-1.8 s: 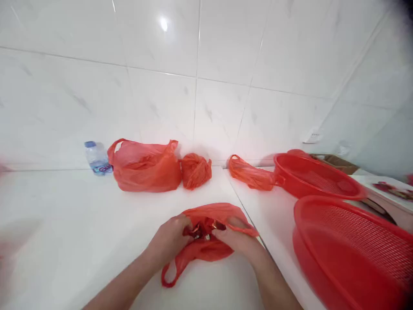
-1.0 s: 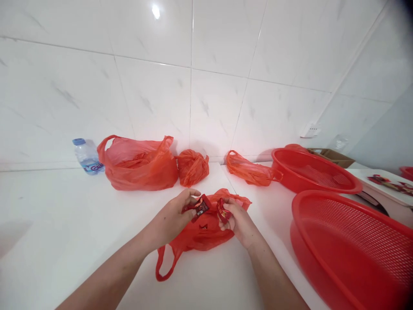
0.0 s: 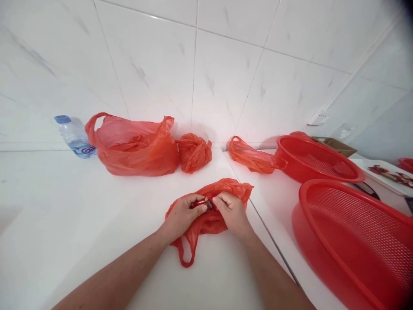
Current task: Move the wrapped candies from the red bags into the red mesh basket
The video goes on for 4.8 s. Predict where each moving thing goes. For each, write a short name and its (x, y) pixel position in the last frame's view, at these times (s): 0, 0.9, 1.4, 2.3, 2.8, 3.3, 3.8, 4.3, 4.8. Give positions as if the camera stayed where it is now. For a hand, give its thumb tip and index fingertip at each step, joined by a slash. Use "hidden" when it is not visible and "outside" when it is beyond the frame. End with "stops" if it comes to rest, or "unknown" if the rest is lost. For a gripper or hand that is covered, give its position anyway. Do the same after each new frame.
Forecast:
flattened red plastic bag: (209, 214) (204, 216) (202, 224) stops
dark red wrapped candy: (205, 204) (191, 198) (191, 201) (191, 201) (193, 203) stops
left hand: (207, 205)/(209, 205) (195, 202)/(193, 200) (205, 203)/(202, 198) (203, 203)/(199, 195) (205, 206)/(202, 196) (205, 207)/(203, 196) (203, 206)/(201, 195) (203, 207)/(202, 198) (203, 208)/(202, 199)
right hand: (216, 197)/(217, 207) (209, 209)/(214, 205) (203, 210)/(206, 203) (207, 203)/(204, 204) (209, 202)/(206, 203) (208, 205)/(203, 201) (206, 206)/(203, 202) (207, 208)/(205, 209) (207, 209)/(204, 207)

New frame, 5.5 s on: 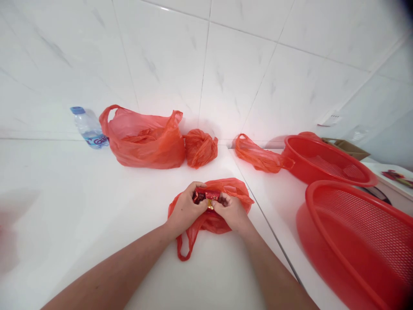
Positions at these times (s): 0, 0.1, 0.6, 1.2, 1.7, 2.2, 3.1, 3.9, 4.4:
red and gold wrapped candy: (211, 199) (211, 199) (211, 201) (210, 202) (211, 201) (210, 201) (212, 200) (226, 192) (215, 206)
right hand: (211, 202)/(208, 197) (211, 202)/(208, 197) (214, 197)/(210, 199) (215, 196)/(212, 201) (217, 193)/(217, 208) (217, 193)/(218, 209) (219, 192)/(220, 208) (235, 184)/(233, 195) (229, 189)/(226, 199)

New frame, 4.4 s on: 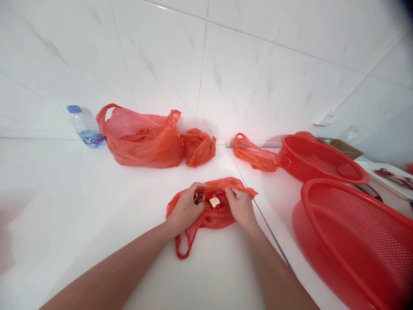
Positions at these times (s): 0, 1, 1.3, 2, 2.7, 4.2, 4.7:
red and brown wrapped candy: hidden hidden (226, 192) (217, 200) (229, 186) (220, 196) (220, 196)
left hand: (201, 203)/(207, 189) (200, 204)/(210, 197) (202, 200)/(210, 192) (205, 199)/(205, 194) (206, 198)/(206, 195) (216, 232)/(222, 244) (224, 241)/(222, 250)
right hand: (227, 188)/(224, 198) (228, 188)/(226, 197) (224, 194)/(223, 193) (213, 200)/(212, 198) (228, 188)/(226, 185) (224, 191)/(227, 200) (219, 225)/(213, 224)

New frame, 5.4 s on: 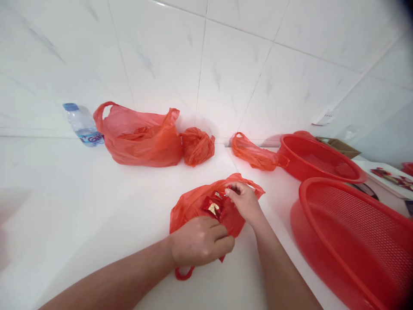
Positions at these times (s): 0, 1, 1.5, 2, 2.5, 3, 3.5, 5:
red and brown wrapped candy: (218, 195) (218, 195) (220, 194) (216, 196) (219, 194) (221, 189) (229, 191) (219, 197)
left hand: (222, 237)/(224, 249) (203, 201)/(208, 200) (201, 200)/(209, 198) (203, 200)/(209, 199) (203, 200)/(209, 200) (202, 199)/(209, 199) (202, 200)/(209, 197) (203, 200)/(210, 194)
right hand: (227, 189)/(225, 189) (227, 197)/(217, 192) (217, 197)/(215, 195) (226, 201)/(226, 201) (220, 194)/(218, 196) (219, 193)/(216, 189) (223, 191)/(221, 187) (223, 200)/(223, 204)

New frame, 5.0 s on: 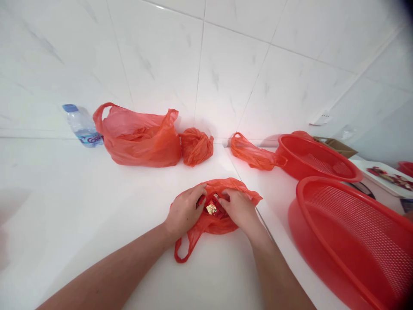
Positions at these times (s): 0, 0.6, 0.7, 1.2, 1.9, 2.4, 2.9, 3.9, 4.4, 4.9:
red and brown wrapped candy: (217, 197) (217, 197) (217, 197) (217, 197) (217, 197) (217, 197) (217, 197) (217, 197) (225, 193) (222, 195)
left hand: (201, 199)/(209, 194) (203, 199)/(210, 195) (203, 199)/(210, 195) (199, 198)/(205, 195) (202, 197)/(202, 196) (202, 199)/(203, 198) (200, 201)/(205, 199) (199, 200)/(203, 199) (208, 207)/(204, 206) (201, 203)/(203, 206)
right hand: (221, 199)/(222, 203) (213, 206)/(218, 208) (212, 208)/(219, 212) (216, 201)/(217, 204) (216, 199)/(215, 195) (216, 201)/(213, 201) (231, 193)/(231, 197) (226, 198)/(223, 197) (224, 194)/(222, 196) (226, 213)/(229, 213)

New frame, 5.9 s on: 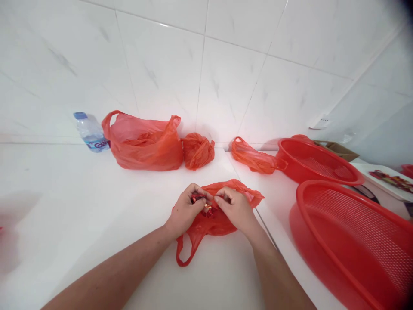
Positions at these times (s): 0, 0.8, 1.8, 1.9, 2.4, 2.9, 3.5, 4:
red and brown wrapped candy: hidden (213, 196) (213, 195) (210, 198) (209, 206) (225, 194) (224, 201) (223, 207)
left hand: (206, 199)/(204, 197) (210, 197)/(212, 191) (209, 197)/(209, 195) (207, 195)/(208, 197) (207, 199)/(207, 204) (206, 203)/(213, 202) (206, 204)/(215, 193) (207, 204)/(216, 197)
right hand: (219, 198)/(219, 203) (218, 196)/(220, 201) (218, 193)/(220, 197) (217, 195)/(217, 196) (212, 201)/(210, 201) (230, 191)/(230, 195) (230, 194)/(225, 200) (227, 197)/(224, 203)

